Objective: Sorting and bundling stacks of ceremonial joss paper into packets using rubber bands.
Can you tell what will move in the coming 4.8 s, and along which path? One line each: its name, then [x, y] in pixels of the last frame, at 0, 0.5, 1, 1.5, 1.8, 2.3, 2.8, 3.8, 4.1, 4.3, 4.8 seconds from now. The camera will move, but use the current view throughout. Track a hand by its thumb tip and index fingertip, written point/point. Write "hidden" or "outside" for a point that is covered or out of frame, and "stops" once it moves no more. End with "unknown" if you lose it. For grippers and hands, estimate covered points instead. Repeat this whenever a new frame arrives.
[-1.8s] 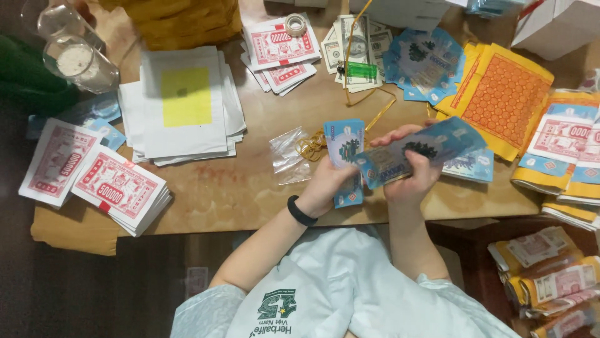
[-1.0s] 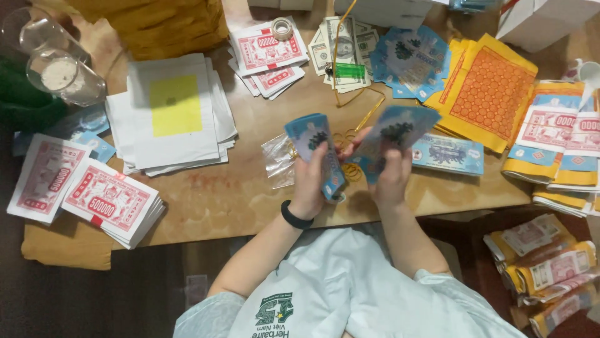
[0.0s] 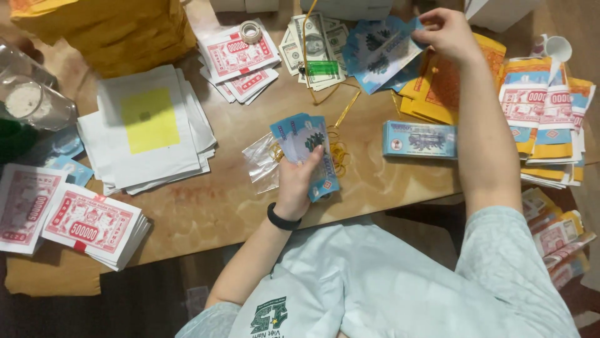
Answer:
stack of blue joss notes: [308, 153] [309, 155] [300, 151] [297, 150] [308, 150] [303, 151] [310, 154] [316, 158] stops
small batch of blue joss notes: hidden hidden [339, 135] [327, 167] [348, 145] [344, 160] [353, 148] [369, 146] [365, 140] [389, 120] [409, 50]
left hand: [318, 150]/[319, 143] [322, 150]/[317, 140] [310, 148]/[316, 144] [326, 157]/[324, 145] [320, 151]/[325, 145] [323, 151]/[323, 143] [320, 148]/[328, 144] [331, 166]/[333, 147] [333, 165]/[335, 150] [326, 155]/[333, 148] [327, 156]/[336, 148]
right hand: [414, 34]/[418, 21] [404, 18]/[407, 9] [354, 125]/[350, 121] [337, 154]/[336, 146] [363, 133]/[364, 129] [356, 146]/[360, 137] [360, 137]/[362, 126] [359, 150]/[357, 130] [359, 141]/[352, 125] [391, 112]/[369, 99] [416, 52]/[443, 16]

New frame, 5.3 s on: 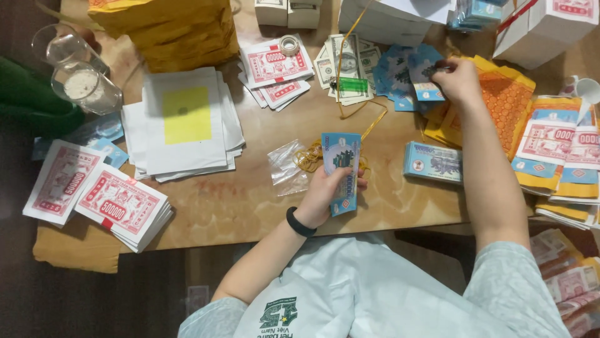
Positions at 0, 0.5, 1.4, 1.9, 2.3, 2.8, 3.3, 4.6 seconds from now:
stack of blue joss notes: [341, 171] [342, 171] [331, 165] [325, 162] [321, 162] [333, 166] [335, 171] [311, 151]
small batch of blue joss notes: [427, 75] [412, 79] stops
small batch of blue joss notes: hidden hidden [380, 172] [367, 163] [357, 181] [376, 164] [413, 162] [368, 130]
left hand: [347, 169]/[355, 162] [351, 168]/[358, 165] [344, 163]/[345, 158] [338, 159]/[343, 158] [347, 170]/[346, 159] [345, 167]/[351, 163] [345, 174]/[350, 165] [325, 148]/[326, 139]
right hand: [433, 75]/[435, 65] [415, 66]/[418, 58] [384, 159]/[382, 155] [375, 155]/[373, 153] [357, 171]/[358, 163] [380, 156]/[387, 143] [407, 164]/[410, 139] [395, 123]/[399, 112]

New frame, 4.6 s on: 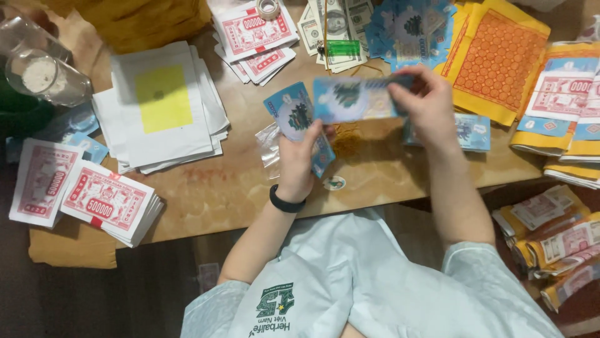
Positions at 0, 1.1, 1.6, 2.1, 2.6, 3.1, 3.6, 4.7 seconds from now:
stack of blue joss notes: [300, 127] [326, 135] [309, 131] [313, 135] [313, 135] [309, 134] [315, 134] [326, 139]
small batch of blue joss notes: [362, 98] [411, 26] stops
small batch of blue joss notes: hidden hidden [368, 121] [343, 137] [349, 140] [350, 132] [355, 137] [391, 115]
left hand: [315, 123]/[316, 111] [339, 135]/[337, 125] [326, 131]/[330, 123] [334, 139]/[333, 128] [326, 133]/[328, 125] [326, 133]/[326, 123] [326, 133]/[332, 124] [339, 148]/[342, 128]
right hand: [392, 87]/[396, 74] [345, 138]/[341, 121] [371, 118]/[368, 109] [350, 130]/[349, 124] [359, 133]/[364, 114] [357, 131]/[363, 111] [351, 128]/[352, 118] [399, 118]/[391, 89]

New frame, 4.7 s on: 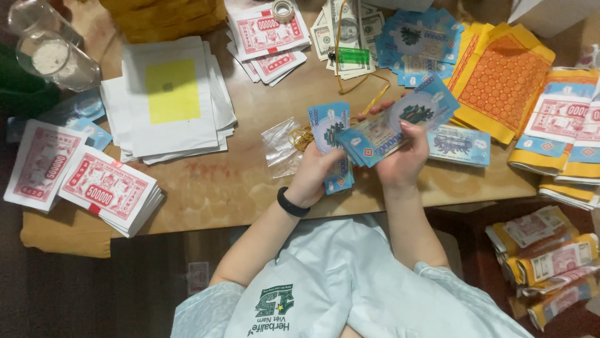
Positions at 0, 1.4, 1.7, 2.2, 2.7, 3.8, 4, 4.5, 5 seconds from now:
stack of blue joss notes: [332, 143] [324, 140] [330, 143] [326, 142] [317, 134] [322, 138] [313, 136] [315, 139] [333, 144]
small batch of blue joss notes: [398, 122] [449, 42] [439, 43] [411, 52] stops
small batch of blue joss notes: hidden hidden hidden hidden [353, 140] [367, 151] [349, 152] [356, 152] [372, 145]
left hand: [344, 152]/[349, 132] [335, 137]/[337, 129] [340, 140]/[341, 131] [341, 142]/[337, 130] [328, 133]/[334, 125] [333, 136]/[331, 125] [335, 139]/[334, 129] [338, 138]/[338, 129] [341, 138]/[349, 136]
right hand: [405, 126]/[399, 98] [459, 44]/[477, 20] [449, 36]/[450, 29] [427, 51]/[424, 50] [365, 124]/[362, 124] [375, 134]/[374, 121] [356, 143]/[357, 133] [362, 141]/[364, 132] [378, 131]/[385, 115]

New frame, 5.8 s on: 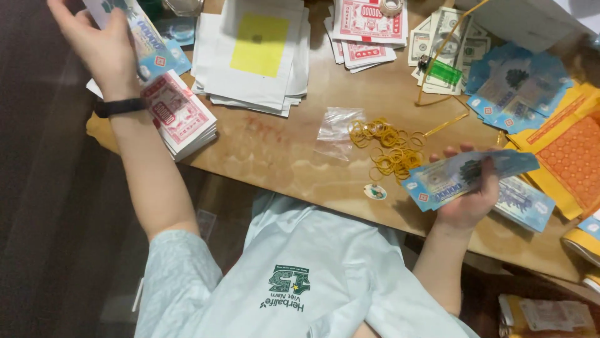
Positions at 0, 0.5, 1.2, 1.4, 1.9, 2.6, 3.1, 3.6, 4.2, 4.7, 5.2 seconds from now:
stack of blue joss notes: [129, 26] [163, 22] [399, 154] [394, 180] [403, 185] [398, 181] [389, 155] [389, 159] [389, 154] [388, 161] [415, 151]
small batch of blue joss notes: [467, 175] [457, 178] [471, 180] [467, 185] [492, 183] [495, 176] [545, 98] [536, 89] [513, 89] stops
left hand: [117, 9]/outside [155, 23]/outside [389, 164]/[409, 148] [403, 177]/[422, 157] [409, 176]/[427, 164] [413, 172]/[413, 166] [394, 148]/[401, 140] [394, 152]/[402, 144] [391, 150]/[397, 137] [365, 146]/[366, 106] [182, 62]/[184, 29]
right hand: [492, 162]/[490, 150] [441, 179]/[447, 154] [460, 189]/[477, 150] [450, 188]/[459, 153] [465, 180]/[487, 155] [481, 177]/[492, 157] [588, 115]/outside [567, 108]/[566, 102] [527, 119]/[535, 119] [406, 159]/[411, 144] [428, 153]/[438, 133]

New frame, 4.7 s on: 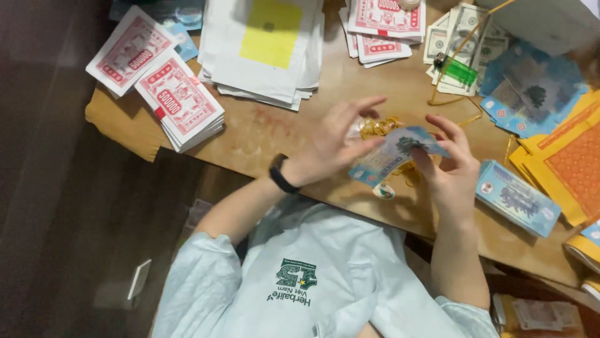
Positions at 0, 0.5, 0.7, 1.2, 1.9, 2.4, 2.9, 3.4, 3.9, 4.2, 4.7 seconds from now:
stack of blue joss notes: [396, 154] [422, 145] [424, 141] [420, 143] [404, 113] [451, 114] hidden hidden hidden hidden hidden
loose blue joss notes: [182, 42] [182, 42] [182, 42] [176, 26] [386, 63] [377, 98] [382, 118] [373, 105] [380, 123] [377, 126] [370, 114]
left hand: [375, 137]/[379, 96] [183, 40]/[186, 3] [178, 40]/outside [177, 17]/[173, 4] [389, 61]/[391, 58] [381, 55]/[409, 57] [397, 77]/[422, 63] [378, 87]/[372, 31] [399, 124]/[396, 72] [395, 131]/[376, 64] [380, 132]/[399, 70]
right hand: [413, 153]/[420, 138] [436, 148]/[448, 128] [434, 147]/[445, 126] [432, 149]/[439, 138] [422, 105]/[431, 88] [490, 110]/[498, 112] [397, 146]/[398, 147] [357, 162]/[383, 133] [404, 153]/[399, 129] [401, 150]/[385, 125] [386, 155]/[380, 143]

